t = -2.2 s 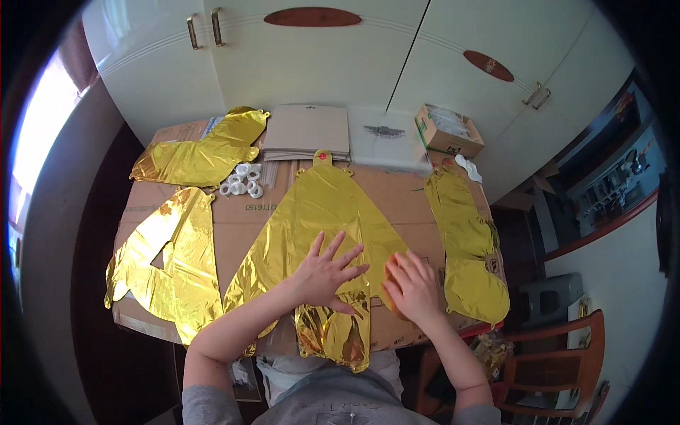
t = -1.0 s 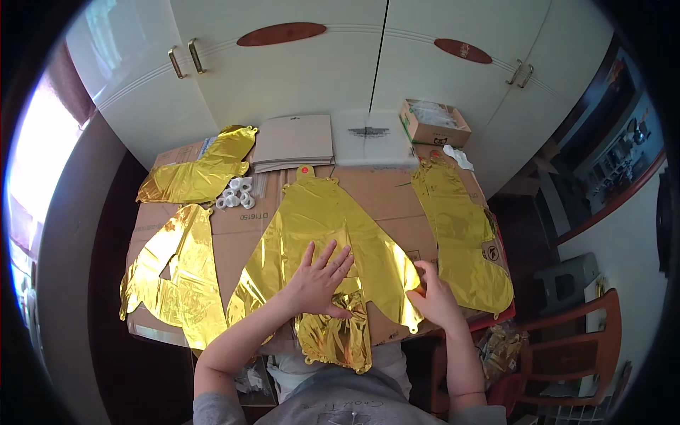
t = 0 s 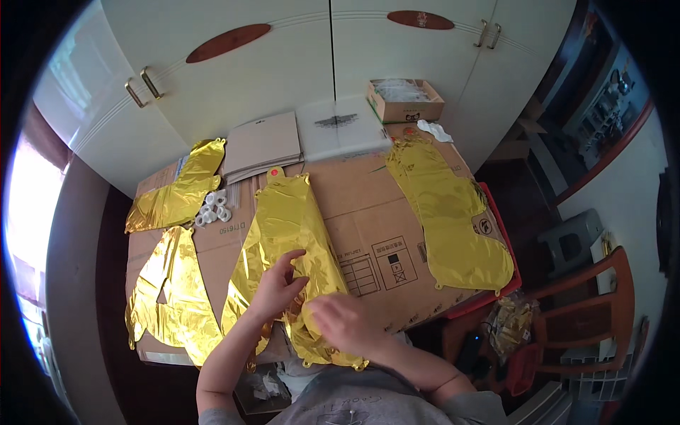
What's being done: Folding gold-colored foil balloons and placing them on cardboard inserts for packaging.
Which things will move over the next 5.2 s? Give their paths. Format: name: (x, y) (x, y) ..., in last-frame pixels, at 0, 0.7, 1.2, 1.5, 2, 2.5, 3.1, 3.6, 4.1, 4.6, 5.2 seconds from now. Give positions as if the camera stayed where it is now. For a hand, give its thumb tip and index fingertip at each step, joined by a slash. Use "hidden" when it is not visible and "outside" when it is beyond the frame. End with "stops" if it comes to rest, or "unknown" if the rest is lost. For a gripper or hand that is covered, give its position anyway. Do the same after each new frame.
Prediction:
left hand: (305, 281)/(302, 252) (310, 285)/(309, 253) (335, 282)/(337, 252) (340, 265)/(337, 233) (280, 271)/(280, 245) (322, 305)/(313, 274) (330, 318)/(342, 276) (311, 317)/(323, 279) (309, 284)/(299, 247) (307, 294)/(295, 247) (309, 292)/(295, 253)
right hand: (318, 318)/(311, 303) (362, 305)/(347, 294) (360, 309)/(347, 296) (363, 307)/(350, 291) (349, 313)/(338, 288) (348, 315)/(338, 287) (348, 313)/(351, 273) (354, 306)/(350, 278) (362, 305)/(348, 285) (361, 303)/(345, 289) (363, 307)/(346, 294)

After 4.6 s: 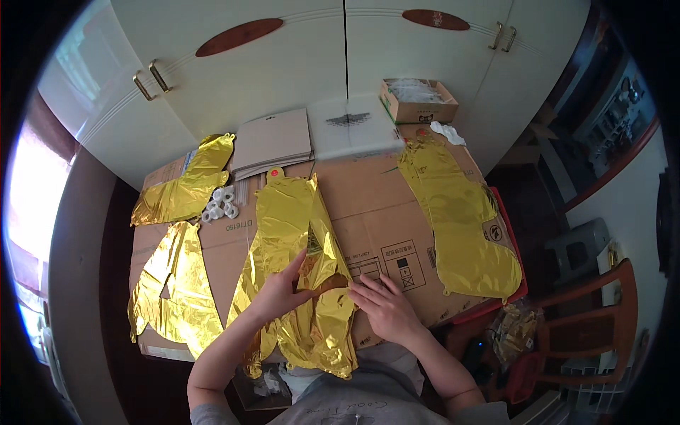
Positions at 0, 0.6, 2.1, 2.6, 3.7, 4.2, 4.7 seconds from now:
left hand: (312, 295)/(302, 247) (314, 293)/(301, 253) (330, 196)/(317, 192) (330, 191)/(318, 176) (348, 268)/(329, 209) (337, 257)/(327, 191) (341, 259)/(328, 191)
right hand: (367, 306)/(351, 291) (368, 310)/(352, 297) (359, 316)/(353, 302) (362, 315)/(354, 302) (361, 316)/(354, 302) (366, 321)/(356, 309) (356, 221)/(336, 221)

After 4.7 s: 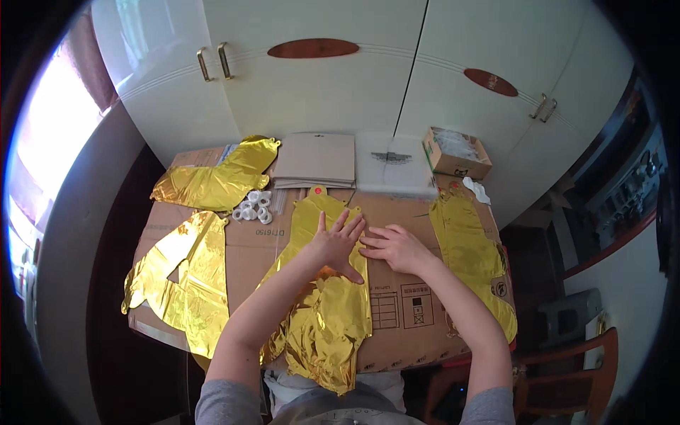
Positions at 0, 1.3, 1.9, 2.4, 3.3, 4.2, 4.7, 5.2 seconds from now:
gold foil letter balloon: (324, 287) (326, 290) (322, 290) (324, 288) (327, 287) (329, 288) (337, 291) (336, 294)
left hand: (358, 286)/(359, 220) (358, 282)/(361, 219) (372, 279)/(364, 238) (320, 242)/(310, 215) (317, 293)/(303, 260) (312, 293)/(300, 263) (335, 299)/(328, 268) (266, 337)/(241, 316)
right hand: (380, 254)/(362, 250) (392, 335)/(372, 336) (378, 333)/(362, 328) (377, 325)/(366, 312) (357, 281)/(365, 254) (353, 293)/(355, 258) (365, 300)/(367, 266) (369, 303)/(370, 269)

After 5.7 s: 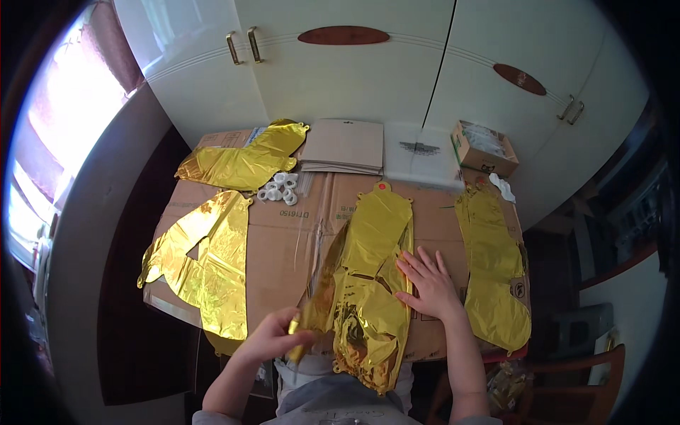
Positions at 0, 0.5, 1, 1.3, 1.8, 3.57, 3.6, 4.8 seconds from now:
left hand: (312, 336)/(307, 335) (384, 331)/(374, 325) (342, 281)/(345, 251) (348, 277)/(348, 242) (352, 272)/(354, 235) (353, 275)/(357, 228) (352, 276)/(357, 228) (349, 288)/(356, 225)
right hand: (397, 294)/(401, 260) (368, 296)/(375, 284) (381, 294)/(378, 291) (381, 298)/(381, 299) stops

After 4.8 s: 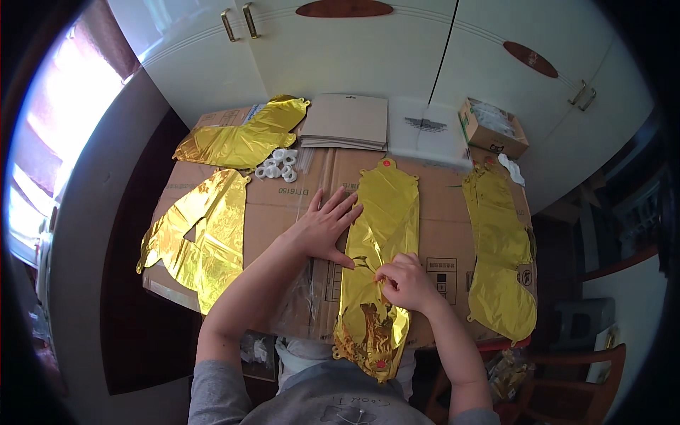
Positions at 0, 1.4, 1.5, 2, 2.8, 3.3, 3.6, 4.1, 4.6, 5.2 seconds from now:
left hand: (351, 269)/(358, 203) (352, 263)/(358, 201) (355, 265)/(358, 207) (350, 308)/(365, 255) (331, 319)/(361, 252) (345, 295)/(363, 235) (344, 280)/(362, 219) (348, 252)/(353, 194) (348, 256)/(357, 205) (346, 256)/(359, 192)
right hand: (389, 283)/(383, 280) (376, 285)/(362, 271) (387, 267)/(379, 249) (384, 271)/(375, 253) (383, 272)/(370, 254) (372, 295)/(359, 290) (370, 296)/(358, 291) (369, 296)/(358, 291) (369, 298)/(358, 292) (355, 287)/(346, 279)

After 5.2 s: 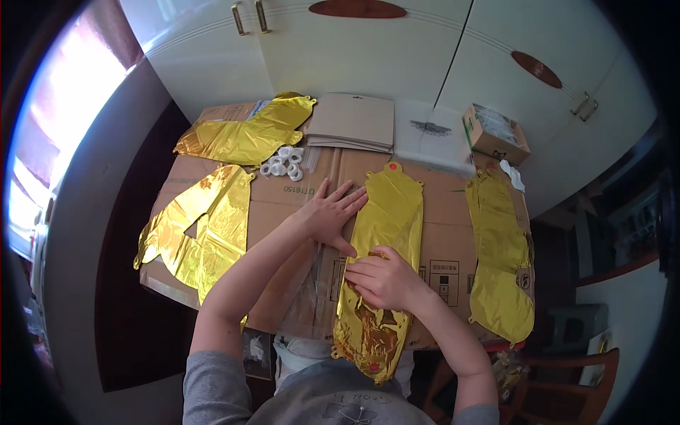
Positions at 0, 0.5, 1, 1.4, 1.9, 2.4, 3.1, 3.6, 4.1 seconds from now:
left hand: (349, 257)/(363, 193) (355, 256)/(366, 193) (367, 211)/(367, 179) (362, 229)/(366, 192) (356, 289)/(366, 244) (358, 290)/(367, 246) unknown
right hand: (359, 288)/(350, 280) (351, 317)/(334, 304) (350, 333)/(333, 321) (362, 334)/(344, 323) (411, 371)/(411, 367) (400, 367)/(391, 366) (402, 369)/(395, 369) (408, 367)/(401, 367) (428, 333)/(428, 327)

